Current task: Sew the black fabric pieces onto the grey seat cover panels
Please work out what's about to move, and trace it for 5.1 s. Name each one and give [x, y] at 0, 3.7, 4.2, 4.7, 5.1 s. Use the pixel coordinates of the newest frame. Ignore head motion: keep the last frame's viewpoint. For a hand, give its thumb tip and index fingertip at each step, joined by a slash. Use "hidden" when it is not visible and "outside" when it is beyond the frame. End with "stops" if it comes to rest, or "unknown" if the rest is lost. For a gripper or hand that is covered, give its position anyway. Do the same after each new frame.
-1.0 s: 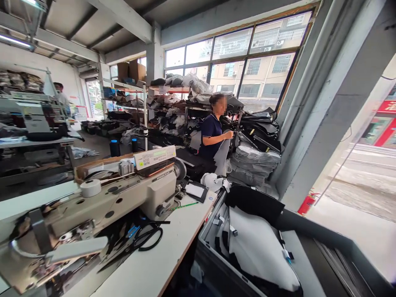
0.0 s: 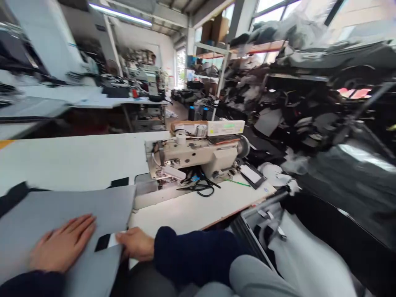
grey and black seat cover: [68, 235] [49, 288] [50, 278] [57, 270] [69, 252]
left hand: [86, 234]/[98, 221] [151, 185]/[152, 185] [151, 184]/[152, 177] [149, 216]/[149, 203] [147, 202]/[146, 192]
right hand: [104, 237]/[109, 249] outside unknown

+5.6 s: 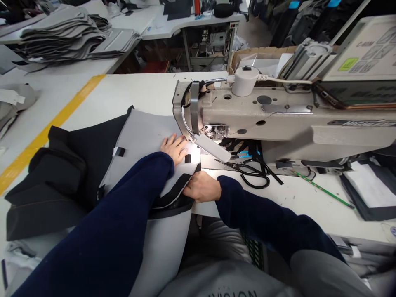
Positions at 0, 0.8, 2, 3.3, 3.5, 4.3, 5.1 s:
grey and black seat cover: [121, 177] [122, 172] [115, 161] [117, 164] stops
left hand: [186, 149]/[188, 141] [192, 157]/[196, 156] [181, 169]/[193, 165] [191, 164]/[194, 158] [190, 160]/[196, 153] [193, 158]/[196, 151] [194, 160]/[199, 152]
right hand: [190, 192]/[186, 190] [170, 197]/[165, 192] [165, 191]/[180, 176] [191, 177]/[189, 172] [192, 171]/[189, 165] stops

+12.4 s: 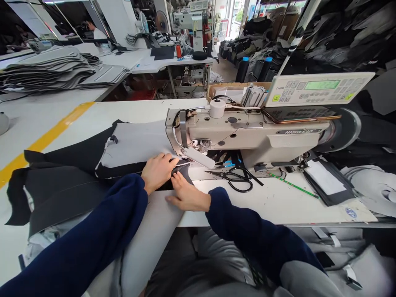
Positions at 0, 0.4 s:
left hand: [171, 166]/[176, 163] [178, 171]/[183, 168]

